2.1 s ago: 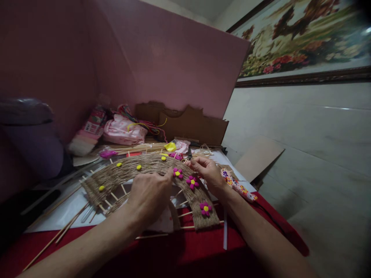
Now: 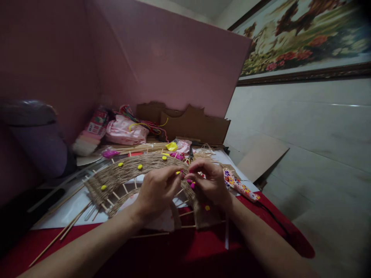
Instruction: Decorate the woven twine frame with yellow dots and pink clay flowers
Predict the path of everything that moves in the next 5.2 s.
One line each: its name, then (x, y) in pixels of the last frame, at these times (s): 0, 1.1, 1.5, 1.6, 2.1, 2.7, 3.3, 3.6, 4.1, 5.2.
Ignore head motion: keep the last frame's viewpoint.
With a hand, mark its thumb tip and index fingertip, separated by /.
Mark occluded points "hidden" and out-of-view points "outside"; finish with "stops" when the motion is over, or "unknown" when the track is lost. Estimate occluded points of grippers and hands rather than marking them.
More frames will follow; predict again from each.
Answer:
left hand: (182, 176)/(187, 171) (174, 175)/(177, 177) (174, 177)/(176, 180) (175, 177)/(175, 180) (175, 177)/(175, 181) (172, 174)/(170, 176) (173, 173)/(172, 175) (175, 177)/(176, 179) (178, 182)/(178, 184) (177, 185)/(183, 182)
right hand: (187, 175)/(190, 173) (193, 157)/(188, 165) (188, 162)/(187, 168) (188, 162)/(186, 168) (187, 163)/(186, 168) (186, 167)/(186, 167) (185, 168)/(185, 166) (185, 169)/(186, 166) (186, 165)/(185, 166) (186, 165)/(185, 167)

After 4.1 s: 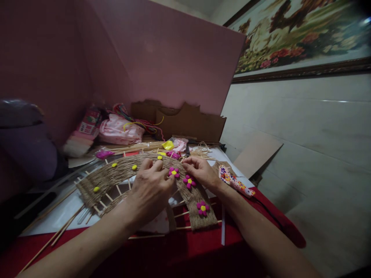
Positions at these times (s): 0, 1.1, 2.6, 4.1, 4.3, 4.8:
left hand: (173, 181)/(173, 183) (173, 184)/(179, 181) (165, 184)/(174, 176) (145, 158)/(150, 154) (143, 152)/(148, 152) (134, 143)/(134, 148)
right hand: (181, 164)/(181, 165) (181, 164)/(181, 165) (182, 165)/(182, 165) (188, 155)/(185, 163) (189, 157)/(190, 158) (198, 152)/(198, 161)

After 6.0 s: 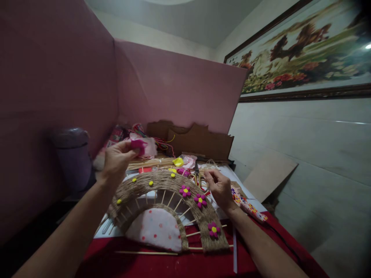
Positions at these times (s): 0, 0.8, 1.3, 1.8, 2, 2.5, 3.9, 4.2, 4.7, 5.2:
small clear bag of magenta clay: (141, 146) (186, 175) (188, 179) (186, 178) (183, 186) (181, 186) (183, 188) (184, 183) (196, 180) (191, 187)
left hand: (140, 151)/(141, 147) (185, 178)/(183, 173) (186, 181)/(186, 177) (189, 183)/(186, 176) (194, 190)/(191, 187) (193, 188)/(188, 192) (193, 191)/(189, 196) (190, 186)/(185, 176) (189, 194)/(187, 202) (185, 191)/(183, 200)
right hand: (205, 173)/(204, 177) (205, 181)/(198, 184) (201, 185)/(196, 187) (201, 185)/(199, 189) (199, 190)/(200, 195) (198, 190)/(192, 194) (195, 196)/(193, 197) (199, 190)/(198, 193) (196, 197)/(193, 197) (199, 190)/(197, 190)

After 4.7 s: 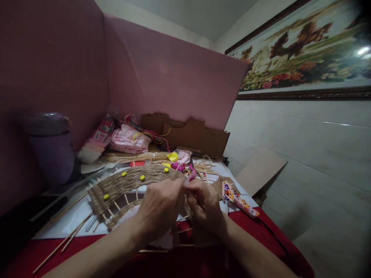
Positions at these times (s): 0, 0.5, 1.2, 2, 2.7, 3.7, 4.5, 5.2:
small clear bag of magenta clay: (191, 175) (185, 182) (176, 184) (178, 180) (178, 185) (180, 172) (186, 180) (185, 183)
left hand: (183, 189)/(180, 198) (178, 186)/(175, 196) (187, 200)/(182, 209) (175, 170)/(173, 178) (176, 174)/(176, 180) (183, 189)/(183, 196) (182, 186)/(182, 187) (177, 174)/(178, 177)
right hand: (189, 192)/(187, 193) (194, 186)/(192, 185) (184, 190)/(174, 186) (189, 185)/(182, 176) (189, 188)/(180, 190) (185, 192)/(177, 175) (191, 188)/(181, 185) (193, 184)/(182, 183)

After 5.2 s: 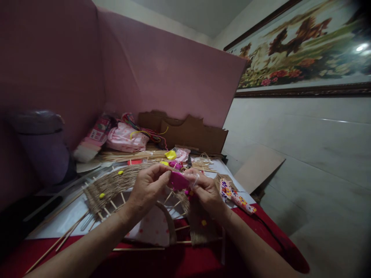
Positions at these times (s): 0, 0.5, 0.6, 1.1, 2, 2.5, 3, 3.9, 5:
left hand: (173, 172)/(174, 175) (172, 172)/(171, 176) (172, 172)/(171, 176) (173, 173)/(173, 178) (175, 174)/(175, 178) (177, 177)/(177, 182) (176, 174)/(176, 179) (178, 176)/(177, 182) (172, 170)/(170, 177)
right hand: (189, 182)/(178, 182) (188, 183)/(178, 185) (188, 184)/(177, 184) (192, 184)/(180, 183) (189, 185)/(177, 180) (191, 186)/(178, 185) (189, 189)/(176, 180) stops

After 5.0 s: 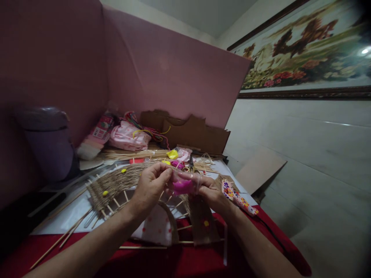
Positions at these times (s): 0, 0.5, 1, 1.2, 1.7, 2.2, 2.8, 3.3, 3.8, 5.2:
small clear bag of magenta clay: (184, 183) (185, 183) (184, 184) (183, 185) (181, 185) (179, 183) (180, 183) (179, 184) (182, 174) (179, 175)
left hand: (176, 170)/(174, 176) (171, 167)/(171, 172) (180, 173)/(179, 178) (179, 171)/(177, 179) (179, 170)/(175, 178) (174, 169)/(172, 175) (174, 171)/(173, 177) (176, 170)/(173, 179) (184, 188)/(180, 190) (178, 190)/(179, 195)
right hand: (193, 190)/(179, 184) (194, 188)/(185, 186) (191, 192)/(179, 182) (190, 195)/(177, 185) (189, 195)/(178, 187) (188, 190)/(179, 180) (186, 194)/(180, 184) (185, 193)/(175, 182) (188, 180)/(183, 174) (185, 184)/(177, 179)

